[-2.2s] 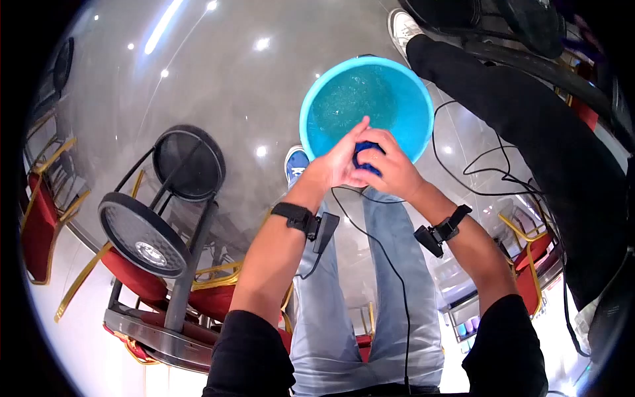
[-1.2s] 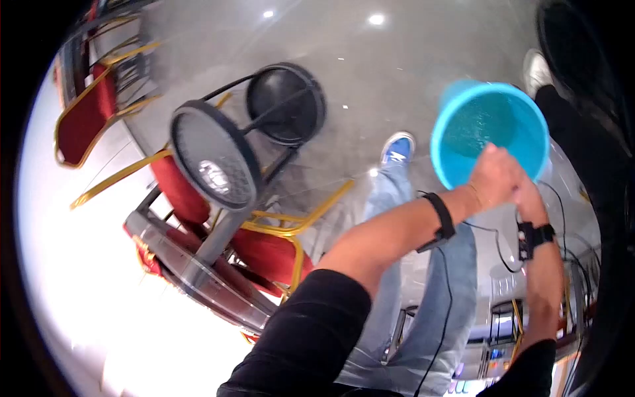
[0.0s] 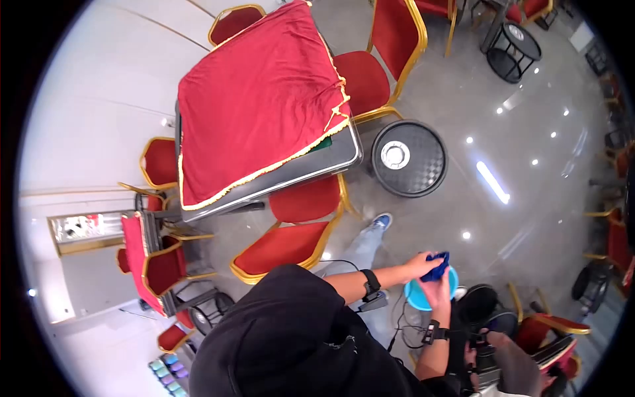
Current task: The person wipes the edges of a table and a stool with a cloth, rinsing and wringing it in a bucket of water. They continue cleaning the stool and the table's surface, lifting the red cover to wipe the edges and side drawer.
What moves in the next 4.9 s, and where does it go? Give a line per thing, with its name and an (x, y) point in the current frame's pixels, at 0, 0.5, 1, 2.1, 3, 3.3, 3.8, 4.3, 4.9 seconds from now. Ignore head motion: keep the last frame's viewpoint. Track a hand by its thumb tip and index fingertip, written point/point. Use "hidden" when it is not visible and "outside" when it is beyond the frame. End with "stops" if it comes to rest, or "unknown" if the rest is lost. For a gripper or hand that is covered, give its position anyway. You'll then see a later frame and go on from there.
blue cloth: (436, 266) (485, 227) (423, 155) (399, 149) (387, 134) (423, 136) (436, 159) (409, 179) (507, 135)
left hand: (440, 257)/(435, 260) (421, 220)/(427, 210) (403, 190)/(395, 180) (395, 177)/(399, 161) (387, 159)/(382, 144) (391, 164)/(391, 148) (389, 165)/(394, 150) (387, 165)/(394, 151) (426, 169)/(419, 160)
right hand: (447, 267)/(435, 258) (495, 217)/(484, 210) (422, 152)/(426, 149) (403, 151)/(401, 143) (397, 140)/(389, 131) (430, 148)/(425, 137) (442, 158)/(439, 156) (413, 181)/(414, 175) (508, 126)/(500, 132)

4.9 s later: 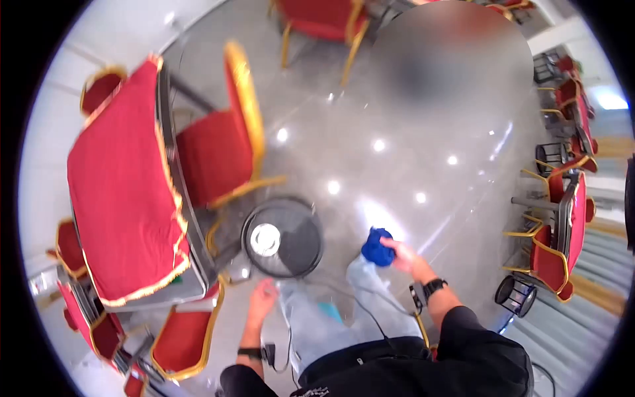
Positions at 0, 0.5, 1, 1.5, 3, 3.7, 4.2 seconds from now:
blue cloth: (378, 247) (469, 204) (497, 57) outside outside outside outside
left hand: (277, 290)/(272, 279) (465, 216)/(455, 204) (519, 20)/(509, 9) outside outside outside outside
right hand: (381, 238)/(372, 239) (484, 182)/(476, 186) (492, 78)/(485, 76) outside outside outside outside

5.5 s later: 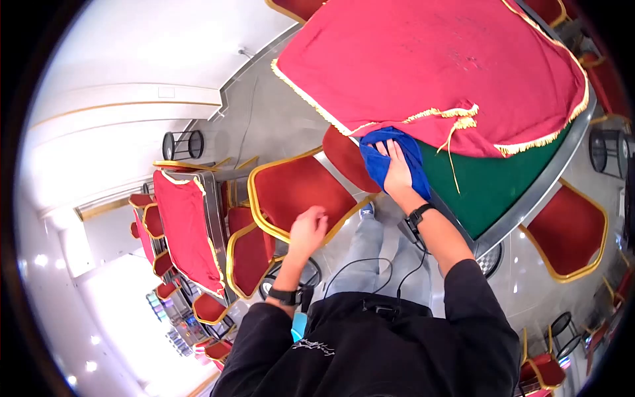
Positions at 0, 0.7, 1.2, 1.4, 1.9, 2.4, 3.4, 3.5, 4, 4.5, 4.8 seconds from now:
blue cloth: (393, 159) (333, 112) (283, 71) (302, 94) (411, 192) (458, 229) (547, 168) (553, 163) (492, 255) (509, 359) (540, 354)
red table cover with gold fringe: (437, 62) (437, 62) (437, 62) (437, 62) (437, 62) (437, 62) (442, 71) (443, 72) (446, 69) (474, 78) (488, 82)
left hand: (324, 217)/(321, 211) (256, 196)/(250, 191) (256, 187)/(245, 176) (258, 188)/(247, 176) (264, 188)/(254, 177) (345, 192)/(343, 173) unknown
right hand: (379, 165)/(371, 144) (324, 120)/(316, 102) (278, 81)/(269, 67) (312, 122)/(293, 98) (387, 196)/(396, 162) (446, 250)/(476, 234) unknown

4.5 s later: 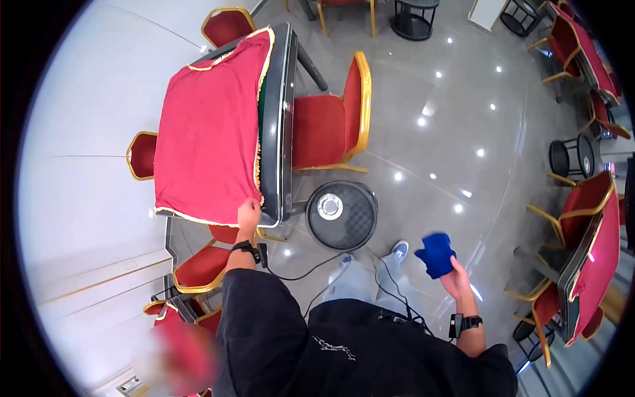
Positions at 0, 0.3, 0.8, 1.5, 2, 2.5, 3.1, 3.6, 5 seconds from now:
blue cloth: (436, 255) (467, 207) (415, 46) (315, 58) (264, 104) (280, 37) (304, 53) (298, 91) (296, 97)
black table drawer: hidden hidden hidden hidden hidden hidden (294, 98) (293, 114) (293, 114)
left hand: (257, 202)/(256, 201) (292, 228)/(293, 226) (352, 139)/(368, 160) (302, 146)/(302, 147) (304, 156)/(306, 157) (336, 173)/(338, 184) (289, 117)/(295, 125) (292, 126)/(298, 134) (293, 135)/(300, 136)
right hand: (454, 255)/(440, 246) (487, 198)/(468, 189) (413, 31)/(405, 43) (301, 56)/(306, 63) (277, 104)/(268, 115) (291, 25)/(280, 36) (288, 56)/(289, 62) (306, 95)/(292, 100) (297, 89)/(295, 94)

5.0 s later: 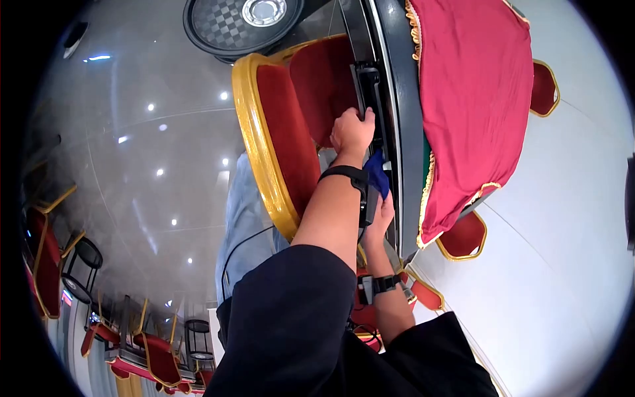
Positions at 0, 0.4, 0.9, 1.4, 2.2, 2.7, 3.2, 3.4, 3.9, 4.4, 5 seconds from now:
blue cloth: (377, 173) (373, 158) (368, 139) (366, 202) (335, 106) (353, 11) (381, 247) (409, 272) (417, 254) (480, 209) (457, 219)
red table cover with gold fringe: (472, 99) (472, 99) (472, 99) (472, 99) (472, 99) (472, 99) (472, 99) (472, 99) (471, 117) (481, 127) (489, 118)
black table drawer: (375, 144) (377, 116) (371, 130) (387, 138) hidden hidden hidden hidden hidden hidden hidden
left hand: (368, 109)/(354, 108) (364, 75)/(355, 64) (360, 76)/(354, 64) (372, 85)/(375, 87) (328, 70)/(335, 83) (360, 5)/(367, 8) (387, 231)/(392, 232) (410, 268)/(408, 264) (439, 222)/(443, 218) (425, 239)/(430, 235) (477, 190)/(480, 185)
right hand: (379, 188)/(379, 177) (340, 89)/(358, 85) (350, 102)/(363, 95) (388, 206)/(381, 193) (406, 197)/(394, 172) (408, 186)/(402, 166) (389, 264)/(384, 253) (410, 277)/(408, 266) (411, 257)/(419, 252) (481, 206)/(481, 210) (452, 227)/(461, 218)

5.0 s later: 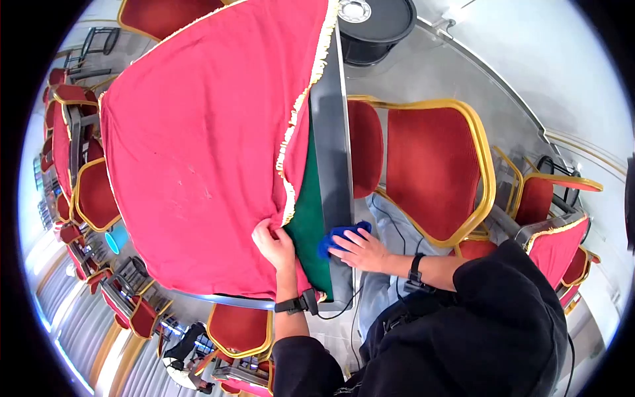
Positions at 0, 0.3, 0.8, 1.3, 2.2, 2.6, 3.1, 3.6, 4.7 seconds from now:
blue cloth: (342, 239) (296, 75) (327, 244) (332, 10) (443, 231) (482, 89) (359, 148) (360, 111) (360, 184)
red table cover with gold fringe: (203, 154) (189, 159) (193, 166) (198, 180) (229, 179) stops
black table drawer: hidden hidden hidden hidden hidden hidden (357, 165) (357, 167) (356, 188)
left hand: (274, 228)/(268, 221) (247, 245)/(244, 239) (257, 228)/(254, 224) (313, 289)/(301, 289) (361, 265)/(364, 256) (342, 179)/(345, 169) (349, 205)/(355, 203) (355, 200)/(358, 197) (355, 230)/(357, 232)
right hand: (345, 257)/(331, 246) (322, 87)/(305, 78) (337, 265)/(324, 257) (341, 20)/(345, 15) (451, 215)/(427, 219) (482, 69)/(464, 73) (374, 149)/(355, 152) (348, 152)/(341, 139) (370, 196)/(344, 187)

